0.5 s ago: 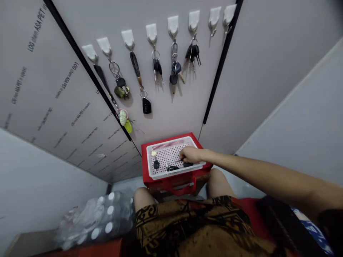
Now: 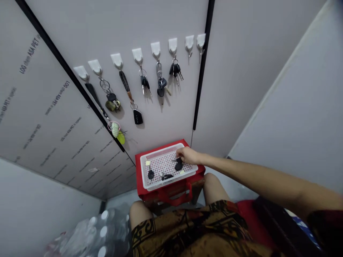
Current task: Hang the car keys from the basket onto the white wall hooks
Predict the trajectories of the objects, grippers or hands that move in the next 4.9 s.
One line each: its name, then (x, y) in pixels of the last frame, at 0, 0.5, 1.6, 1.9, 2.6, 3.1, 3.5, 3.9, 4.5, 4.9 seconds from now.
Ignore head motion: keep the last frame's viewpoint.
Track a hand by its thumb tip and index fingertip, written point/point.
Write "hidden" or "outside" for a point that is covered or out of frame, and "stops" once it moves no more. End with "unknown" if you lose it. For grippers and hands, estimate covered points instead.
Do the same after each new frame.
neon green fob keychain with bow and black strap: (114, 128) (114, 128) (114, 128) (114, 128) (114, 128) (114, 128) (114, 128) (114, 128) (114, 128) (99, 105)
keys with round black fob: (178, 164) (177, 167) (188, 73) stops
black keys on a metal ring: (167, 176) (167, 176) (167, 176) (167, 176) (172, 150) (204, 65) (199, 67) stops
right hand: (182, 159)/(175, 159) (185, 167)/(182, 167) (194, 55)/(190, 60) (183, 117)/(178, 116) (171, 145)/(171, 149) (209, 45)/(208, 48) (205, 52)/(207, 50) (178, 117)/(173, 109) (134, 99)/(140, 63) (121, 98)/(123, 97)

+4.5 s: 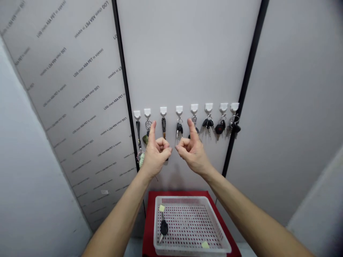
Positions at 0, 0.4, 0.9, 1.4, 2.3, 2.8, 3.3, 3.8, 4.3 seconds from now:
neon green fob keychain with bow and black strap: (141, 155) (140, 136) (138, 131) (137, 133) (185, 222) (190, 220) stops
black car fob with leather strap: (164, 131) (164, 145) (163, 128) (157, 137) (193, 218) (207, 229) stops
small bunch of slim black keys: (180, 129) (180, 129) (180, 129) (180, 129) (180, 129) (180, 119) (186, 165) hidden hidden
key bunch with silver clip: (195, 127) (195, 127) (195, 127) (195, 127) (195, 127) (197, 127) (196, 181) (211, 222) hidden
fanned bunch of black-headed keys: (208, 124) (208, 124) (208, 124) (208, 124) (208, 124) (208, 124) (208, 124) (208, 124) (215, 104)
keys with round black fob: (220, 128) (220, 128) (220, 128) (220, 128) (220, 128) (220, 128) (220, 128) (221, 127) (224, 110)
left hand: (171, 148)/(154, 123) (152, 140)/(141, 135) (147, 107)/(144, 108) (145, 107)/(144, 109) (187, 208)/(191, 200) (180, 120)/(182, 122) (189, 168)/(191, 172) (217, 139)/(202, 131) (217, 107)/(217, 110)
right hand: (177, 148)/(188, 122) (160, 137)/(161, 136) (154, 112)/(155, 118) (148, 119)/(154, 121) (196, 200)/(190, 199) (198, 123)/(196, 122) (197, 180)/(193, 181) (229, 130)/(233, 123) (239, 102)/(233, 103)

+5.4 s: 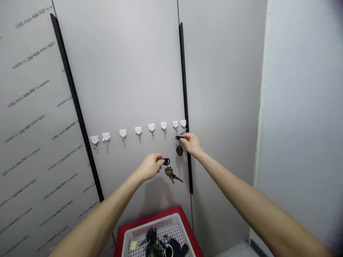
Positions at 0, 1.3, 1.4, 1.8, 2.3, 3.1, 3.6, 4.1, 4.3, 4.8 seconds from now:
neon green fob keychain with bow and black strap: (153, 248) (153, 248) (153, 248) (153, 248) (153, 248) (130, 238) (122, 242) (127, 248) outside outside
left hand: (165, 161)/(165, 166) (145, 239)/(148, 242) (139, 202)/(141, 214) (121, 161)/(126, 182) (139, 211)/(138, 227) (131, 231)/(136, 223) (124, 229)/(129, 223) (128, 239)/(132, 239) outside/(142, 244) outside
right hand: (181, 139)/(179, 138) (162, 229)/(163, 231) unknown

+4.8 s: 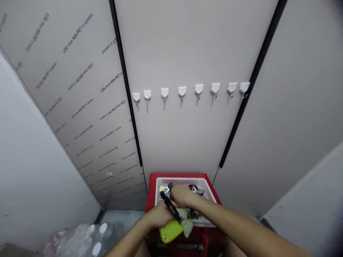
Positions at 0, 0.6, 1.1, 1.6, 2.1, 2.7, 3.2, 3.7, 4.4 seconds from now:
neon green fob keychain with bow and black strap: (174, 223) (168, 165) (137, 142) (145, 145) (144, 145) (140, 143) stops
black keys on a metal ring: hidden hidden hidden hidden hidden hidden hidden (174, 190) (144, 103)
left hand: (183, 218)/(188, 219) (162, 160)/(163, 157) (136, 106)/(139, 111) (139, 113)/(141, 118) (135, 106)/(135, 104) (174, 194)/(177, 189) (168, 196)/(173, 196) (172, 183)/(173, 185) (141, 94)/(141, 93)
right hand: (176, 205)/(174, 199) (166, 153)/(167, 156) (142, 119)/(142, 123) (144, 121)/(145, 125) (141, 121)/(142, 126) (185, 199)/(180, 190) (189, 198)/(186, 197) (178, 188)/(174, 185) (147, 94)/(147, 97)

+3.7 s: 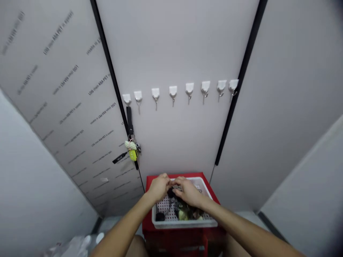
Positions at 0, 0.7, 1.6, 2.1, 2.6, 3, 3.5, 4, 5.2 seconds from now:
brass key bunch with stacked rings: (183, 213) (183, 213) (180, 211) (176, 193) (163, 164) (156, 116) (158, 120) stops
small bunch of slim black keys: hidden hidden hidden hidden hidden hidden hidden (182, 195) (174, 106)
black keys on a metal ring: (171, 191) (136, 105) (141, 116) stops
left hand: (169, 184)/(170, 187) (131, 95)/(130, 94) (175, 209)/(177, 206) (169, 190)/(170, 193) (164, 147)/(164, 150) (151, 100)/(150, 98) (155, 126)/(156, 123) (179, 199)/(180, 193) (169, 111)/(171, 100)
right hand: (175, 189)/(171, 187) (136, 95)/(137, 98) (188, 218)/(179, 207) (183, 195)/(179, 196) (165, 151)/(166, 155) (157, 100)/(158, 103) (170, 129)/(167, 127) (187, 201)/(184, 194) (177, 97)/(176, 101)

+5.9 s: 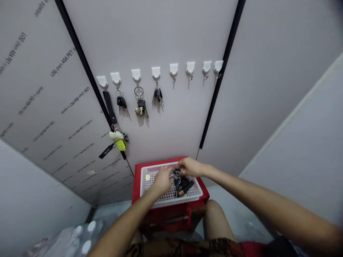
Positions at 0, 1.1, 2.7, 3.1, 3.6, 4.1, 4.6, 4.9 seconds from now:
black car fob with leather strap: (186, 186) (186, 186) (186, 186) (186, 186) (184, 187) (182, 191) (180, 166) (183, 154)
fanned bunch of black-headed keys: (175, 176) (170, 165) (174, 93) stops
left hand: (171, 178)/(175, 171) (164, 162)/(163, 159) (174, 178)/(174, 169) (182, 194)/(181, 184) (174, 193)/(171, 173) (171, 189)/(172, 188) (174, 149)/(171, 149) (177, 158)/(177, 158)
right hand: (182, 173)/(179, 173) (170, 159)/(168, 160) (188, 175)/(184, 173) (190, 191)/(182, 182) (183, 179)/(176, 173) (186, 173)/(180, 169) (173, 152)/(173, 158) (182, 139)/(182, 144)

